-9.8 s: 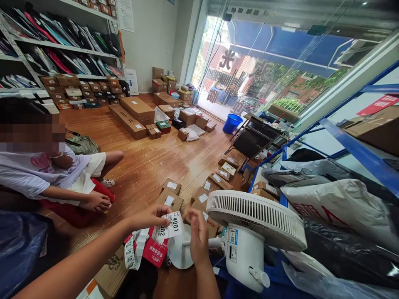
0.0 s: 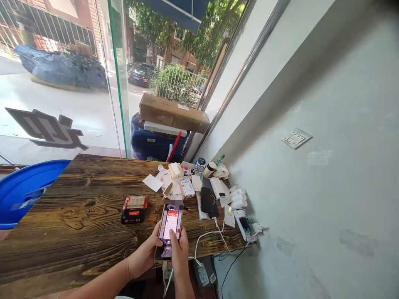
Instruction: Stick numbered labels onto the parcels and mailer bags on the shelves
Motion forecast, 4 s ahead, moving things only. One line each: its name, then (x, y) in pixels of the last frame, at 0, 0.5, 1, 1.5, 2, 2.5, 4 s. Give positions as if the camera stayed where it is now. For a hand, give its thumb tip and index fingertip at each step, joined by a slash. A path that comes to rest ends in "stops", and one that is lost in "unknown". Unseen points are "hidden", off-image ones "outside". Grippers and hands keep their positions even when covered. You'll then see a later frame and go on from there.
smartphone with charging cable: (170, 233) (178, 241) (175, 238) stops
left hand: (162, 244)/(167, 217) (170, 254)/(178, 224) (169, 249)/(172, 221) (168, 260)/(170, 220) (170, 257)/(171, 219) (168, 255)/(170, 218) (165, 262)/(168, 217)
right hand: (172, 228)/(171, 225) (187, 214)/(185, 215) (181, 237)/(177, 224) (180, 251)/(178, 224) (181, 249)/(177, 224) (178, 244)/(177, 224) (184, 227)/(175, 232)

